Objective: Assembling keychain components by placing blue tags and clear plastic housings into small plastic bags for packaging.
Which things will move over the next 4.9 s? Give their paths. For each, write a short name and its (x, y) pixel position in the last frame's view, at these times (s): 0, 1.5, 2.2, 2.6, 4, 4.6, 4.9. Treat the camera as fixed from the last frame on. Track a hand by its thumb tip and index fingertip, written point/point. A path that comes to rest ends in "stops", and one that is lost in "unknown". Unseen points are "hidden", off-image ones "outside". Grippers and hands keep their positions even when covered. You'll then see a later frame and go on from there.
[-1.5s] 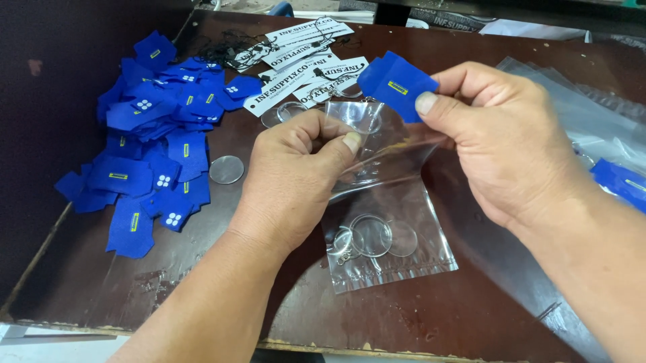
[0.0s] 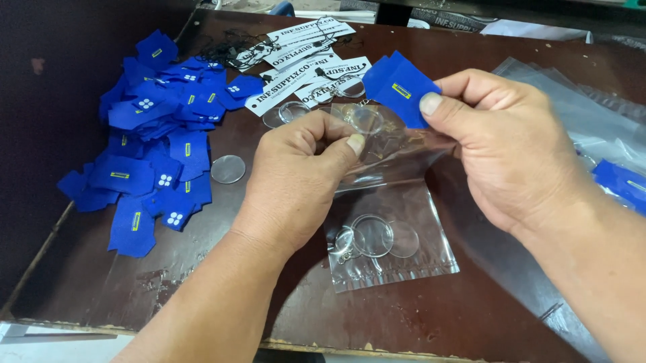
blue shirt-shaped tag with yellow label: (401, 90) (422, 207) (420, 211) (430, 196) (459, 166) (453, 165) (452, 168)
left hand: (357, 142)/(359, 151) (353, 139)/(358, 148) (354, 138)/(356, 150) (351, 137)/(352, 153) (355, 144)/(353, 155) (353, 141)/(349, 159) (354, 144)/(356, 154)
right hand: (420, 100)/(415, 102) (457, 172)/(450, 156) (426, 206)/(419, 201) (442, 193)/(429, 167) (476, 171)/(463, 145) (473, 170)/(464, 165) (472, 174)/(465, 166)

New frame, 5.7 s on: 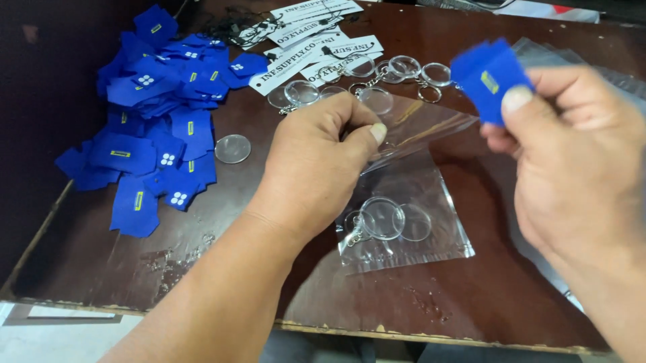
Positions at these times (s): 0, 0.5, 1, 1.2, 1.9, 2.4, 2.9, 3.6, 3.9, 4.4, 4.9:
blue shirt-shaped tag with yellow label: (491, 82) (419, 90) (421, 78) (417, 85) (411, 196) (409, 196) (469, 165) (498, 71) (509, 30) (447, 74) (415, 197)
left hand: (372, 136)/(374, 146) (372, 132)/(376, 145) (372, 132)/(371, 146) (371, 131)/(376, 142) (371, 130)/(376, 140) (369, 124)/(374, 133) (366, 119)/(363, 132) (365, 111)/(365, 123) (367, 114)/(370, 123) stops
right hand: (511, 91)/(514, 85) (440, 91)/(438, 94) (443, 83)/(441, 85) (433, 104)/(428, 99) (486, 111)/(487, 89) (407, 209)/(416, 166) (463, 168)/(478, 126) (490, 88)/(525, 35) (496, 44)/(522, 41) (438, 87)/(434, 71) (490, 93)/(507, 53)

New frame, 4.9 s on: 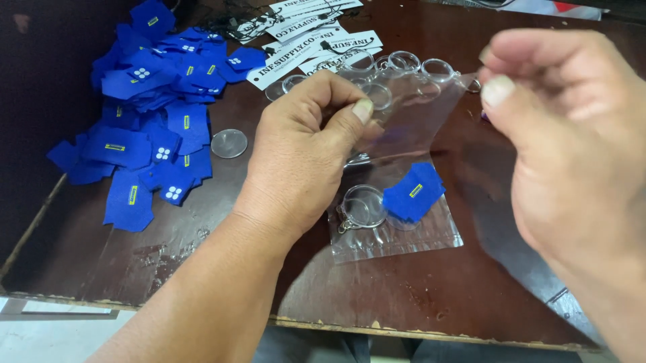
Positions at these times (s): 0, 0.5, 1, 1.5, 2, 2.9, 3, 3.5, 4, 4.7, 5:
blue shirt-shaped tag with yellow label: (414, 192) (410, 194) (416, 191) (443, 163) (450, 161) (456, 158) (454, 160) (457, 153) (444, 168) (454, 163) (453, 166)
left hand: (366, 109)/(369, 119) (364, 108)/(363, 119) (363, 106)/(365, 118) (362, 105)/(358, 121) (363, 104)/(359, 120) (361, 105)/(356, 123) (359, 104)/(358, 119) (361, 109)/(362, 124) (368, 114)/(369, 121) (372, 126)/(374, 138) (376, 130)/(375, 143)
right hand: (490, 85)/(509, 44) (398, 205)/(400, 170) (408, 202)/(404, 182) (452, 170)/(450, 156) (460, 171)/(464, 130) (463, 162)/(457, 150) (454, 164)/(443, 144) (470, 151)/(466, 158) (461, 163)/(454, 153) (475, 157)/(472, 153) (476, 156)/(471, 157)

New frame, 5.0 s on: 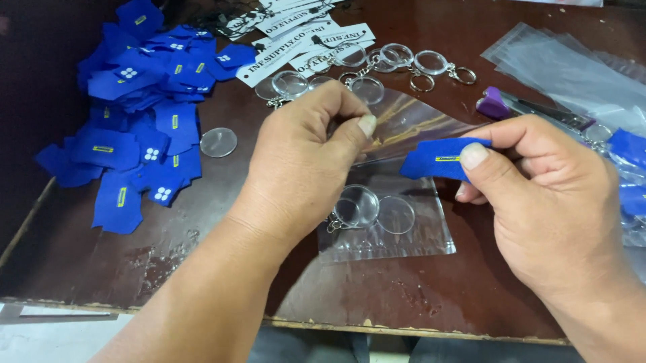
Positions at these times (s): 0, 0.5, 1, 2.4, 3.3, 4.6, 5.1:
blue shirt-shaped tag with yellow label: (445, 159) (463, 133) (466, 29) (451, 47) (465, 26) (435, 58) (441, 56)
clear plastic bag containing keychain housing parts: (386, 169) (385, 166) (383, 165) (378, 158) (369, 152) (370, 159) (371, 158)
left hand: (365, 125)/(365, 138) (356, 116)/(358, 130) (356, 114)/(358, 126) (347, 102)/(349, 114) (346, 101)/(351, 101) (355, 112)/(353, 108) (353, 109)/(351, 105)
right hand: (469, 149)/(464, 150) (485, 126)/(487, 113) (479, 10)/(468, 4) (444, 49)/(460, 23) (457, 26)/outside (429, 56)/(435, 43) (436, 51)/(441, 40)

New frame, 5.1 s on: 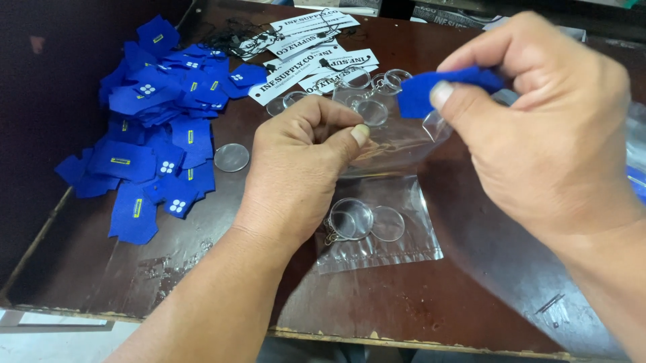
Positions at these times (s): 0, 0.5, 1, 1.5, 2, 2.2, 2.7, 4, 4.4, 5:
blue shirt-shaped tag with yellow label: (447, 89) (444, 93) (415, 126) (450, 64) (431, 79) (422, 94) (442, 65) (423, 95) (410, 133) (402, 134)
left hand: (364, 132)/(363, 129) (363, 131)/(363, 131) (362, 131)/(362, 124) (361, 130)/(362, 127) (361, 130)/(365, 127) (362, 131)/(366, 128) (360, 130)/(363, 130) (363, 132)/(366, 131) (362, 128)/(359, 131) (356, 118)/(363, 122)
right hand: (442, 84)/(448, 75) (438, 88)/(438, 76) (415, 108)/(410, 116) (446, 62)/(446, 49) (435, 74)/(425, 61) (425, 89)/(414, 78) (446, 55)/(434, 40) (434, 86)/(419, 85) (399, 104)/(396, 121) (402, 106)/(383, 102)

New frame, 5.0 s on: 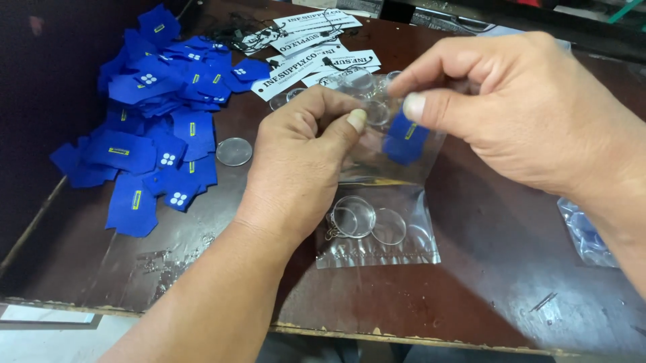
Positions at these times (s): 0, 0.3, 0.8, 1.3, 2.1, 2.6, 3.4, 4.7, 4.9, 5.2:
blue shirt-shaped tag with yellow label: (409, 132) (405, 131) (404, 150) (440, 143) (418, 201) (398, 169) (406, 195) (420, 178) (412, 193) (433, 194)
clear plastic bag containing keychain housing parts: (382, 176) (380, 171) (379, 170) (400, 142) (416, 142) (401, 110) (404, 144) (429, 121) (422, 134) (418, 145)
left hand: (363, 115)/(370, 118) (355, 107)/(363, 113) (361, 107)/(367, 113) (344, 85)/(355, 98) (396, 143)/(383, 148) (356, 113)/(353, 124) (392, 150)/(373, 151) (401, 128)/(381, 113) (388, 126)/(376, 127) (379, 120)/(365, 130)
right hand: (410, 105)/(390, 99) (419, 111)/(413, 114) (409, 128)/(409, 141) (442, 97)/(438, 95) (438, 95)/(434, 91) (531, 89)/(446, 79) (401, 181)/(400, 176) (417, 151)/(415, 151) (411, 176)/(404, 188) (429, 152)/(423, 149)

